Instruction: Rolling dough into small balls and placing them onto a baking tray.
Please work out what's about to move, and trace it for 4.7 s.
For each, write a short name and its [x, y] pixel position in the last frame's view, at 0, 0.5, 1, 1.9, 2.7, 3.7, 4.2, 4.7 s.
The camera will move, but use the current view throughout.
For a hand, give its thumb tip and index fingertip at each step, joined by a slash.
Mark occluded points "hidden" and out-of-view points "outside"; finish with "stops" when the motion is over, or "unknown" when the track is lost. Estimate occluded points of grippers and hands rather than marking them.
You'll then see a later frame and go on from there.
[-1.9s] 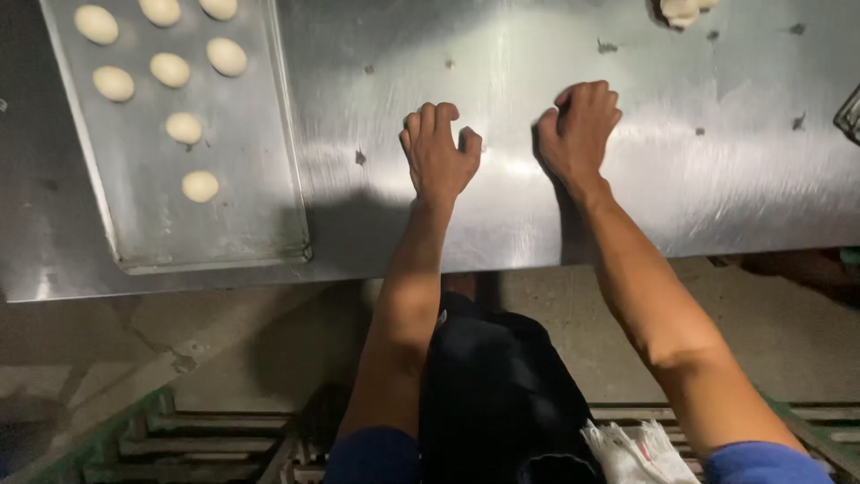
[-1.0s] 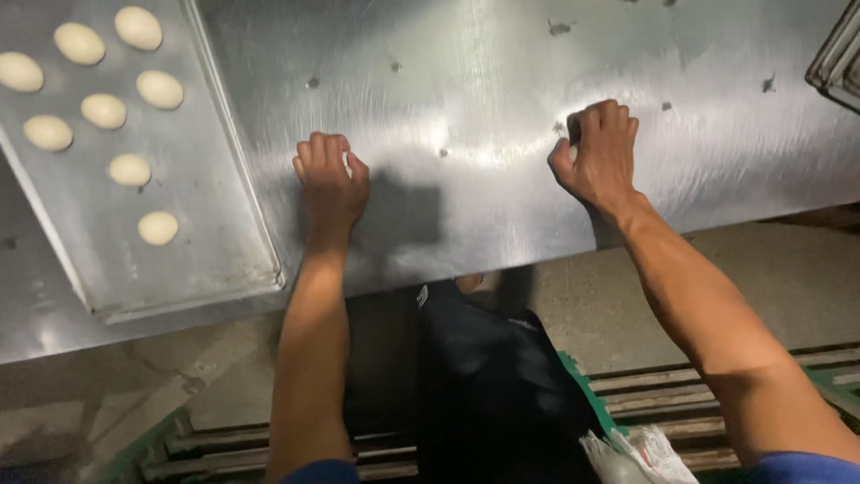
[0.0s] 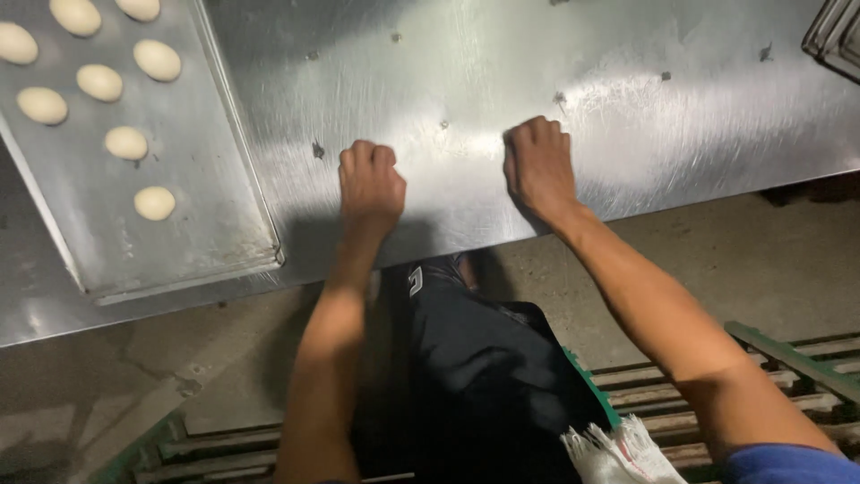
left hand: [390, 173]/[390, 156] [344, 69]/[339, 63] [438, 47]/[428, 36] [353, 46]/[345, 35] [421, 151]/[417, 131] [437, 53]/[436, 27] [414, 176]/[415, 159] [378, 80]/[374, 65]
right hand: [511, 154]/[512, 139] [540, 58]/[538, 36] [476, 50]/[470, 32] [583, 45]/[579, 26] [539, 130]/[538, 118] [492, 45]/[490, 19] [535, 149]/[534, 134] [538, 53]/[538, 35]

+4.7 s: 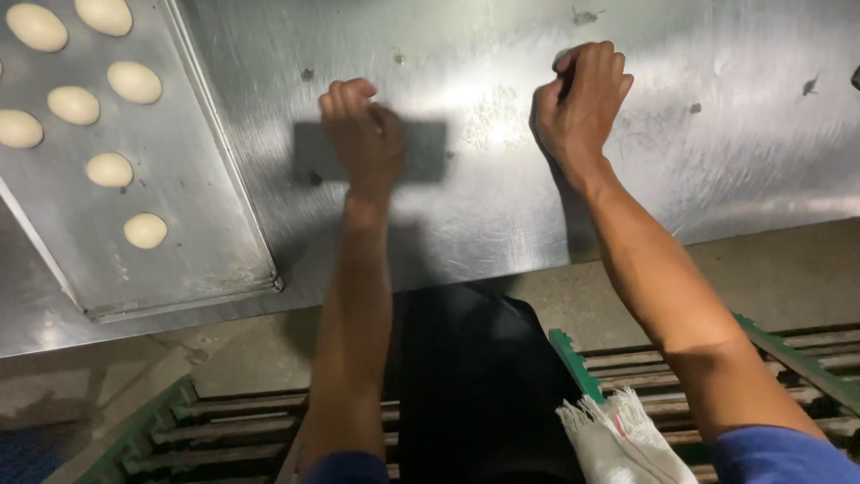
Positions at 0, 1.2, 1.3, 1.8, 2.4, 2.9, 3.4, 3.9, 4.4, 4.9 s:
small pale dough ball: hidden [391, 116] [407, 128] [408, 167] [380, 191] [394, 215] [431, 352] [246, 302] [37, 188] [44, 185]
small pale dough ball: hidden hidden hidden hidden [577, 182] [572, 184] [539, 322] [379, 278] [154, 142] [162, 141]
left hand: [377, 106]/[373, 92] [408, 92]/[395, 81] [425, 114]/[414, 89] [418, 162]/[416, 151] [404, 198]/[387, 175] [414, 239]/[400, 216] [448, 378]/[436, 362] [247, 320]/[224, 311] [22, 198]/outside [19, 197]/outside
right hand: [557, 84]/[559, 66] [544, 99]/[549, 81] [520, 125]/[519, 106] [512, 169]/[504, 152] [546, 200]/[548, 187] [567, 215]/[580, 182] [555, 353]/[537, 333] [351, 318]/[358, 281] [120, 173]/[72, 138] [122, 174]/[80, 135]

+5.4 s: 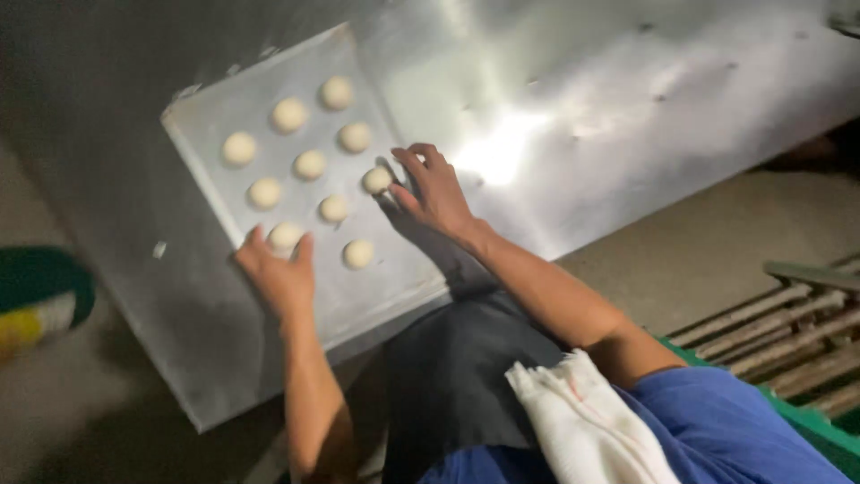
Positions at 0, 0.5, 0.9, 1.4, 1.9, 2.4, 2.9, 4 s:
small pale dough ball: hidden hidden hidden outside outside [622, 49] [588, 112] hidden
small pale dough ball: hidden outside outside [793, 53] outside outside [755, 84] hidden
left hand: [307, 239]/[257, 227] [551, 202]/[550, 171] [657, 118]/[654, 94] outside outside [627, 49]/[609, 35] [586, 89]/[579, 83] [559, 164]/[559, 151]
right hand: [394, 188]/[394, 152] outside outside [803, 53]/[790, 47] outside outside [741, 85]/[748, 65] [723, 101]/[727, 90]

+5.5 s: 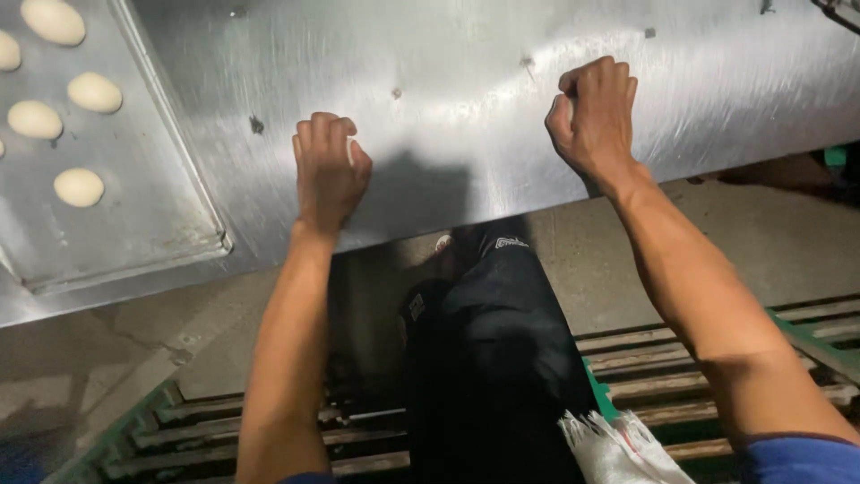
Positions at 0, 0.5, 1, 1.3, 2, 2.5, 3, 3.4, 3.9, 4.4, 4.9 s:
left hand: [354, 149]/[352, 131] [333, 26]/outside [424, 1]/outside [424, 97]/[419, 81] [283, 62]/[277, 43] outside [375, 114]/[371, 99] [296, 85]/[277, 62] outside [368, 102]/[360, 82] [279, 39]/[269, 21]
right hand: [564, 102]/[567, 88] outside outside/[459, 5] [479, 67]/[473, 53] [575, 13]/outside outside [486, 82]/[481, 65] [538, 22]/[531, 3] outside [476, 79]/[465, 61] outside

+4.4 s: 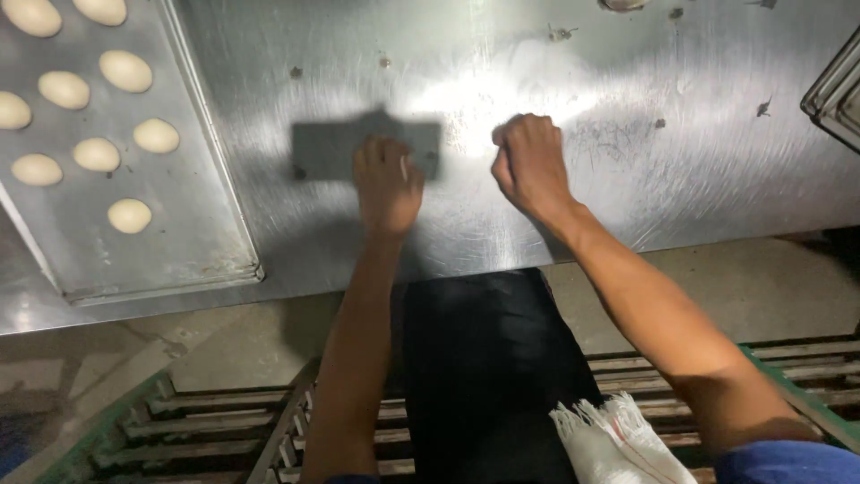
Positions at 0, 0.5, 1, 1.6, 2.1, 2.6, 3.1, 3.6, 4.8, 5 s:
small pale dough ball: hidden hidden hidden [326, 141] [391, 132] [358, 186] [376, 168] [369, 181] [72, 231] [74, 230]
small pale dough ball: hidden hidden hidden hidden [493, 103] [505, 112] [517, 120] [528, 129] [214, 187] [221, 186]
left hand: [407, 164]/[402, 148] [331, 103]/[324, 87] [413, 89]/[411, 71] [335, 127]/[324, 109] [403, 125]/[398, 101] [364, 173]/[358, 161] [389, 160]/[375, 143] [385, 201]/[356, 174] [51, 231]/[10, 228] [54, 237]/[8, 230]
right hand: [506, 155]/[499, 141] [558, 69]/[557, 48] [471, 101]/[464, 76] [543, 74]/[545, 56] [478, 97]/[479, 71] [525, 146]/[521, 127] [501, 152]/[498, 138] [524, 167]/[523, 128] [126, 226]/[109, 193] [135, 220]/[126, 193]

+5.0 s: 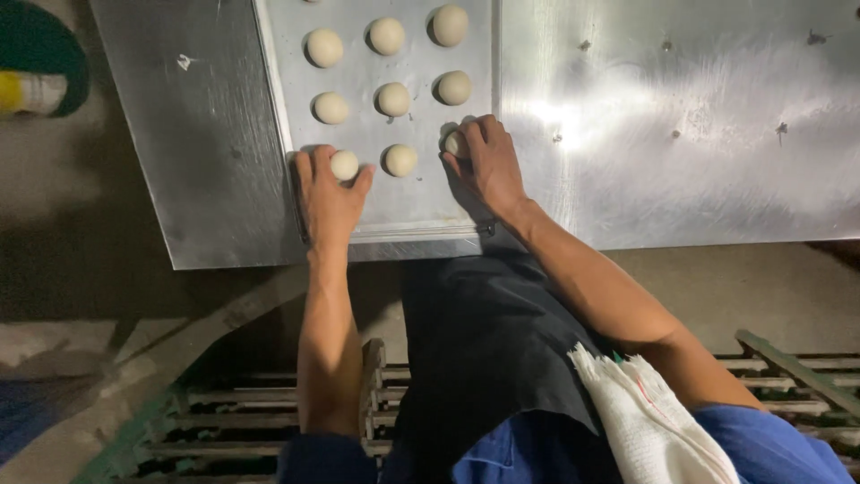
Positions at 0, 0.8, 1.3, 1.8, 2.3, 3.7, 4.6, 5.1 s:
small pale dough ball: [457, 142] [463, 142] [468, 147] [472, 152] [472, 152] [472, 152] [472, 152] hidden
left hand: [367, 165]/[332, 154] [355, 175]/[324, 150] [370, 157]/[335, 98] [352, 133]/[323, 81] [328, 59]/outside [264, 217]/[255, 198] [284, 207]/[273, 189] [341, 166]/[307, 118]
right hand: [446, 158]/[460, 130] [440, 157]/[464, 120] [420, 110]/[440, 61] [377, 121]/[389, 63] [356, 126]/[370, 72] outside outside [422, 56]/[436, 1]

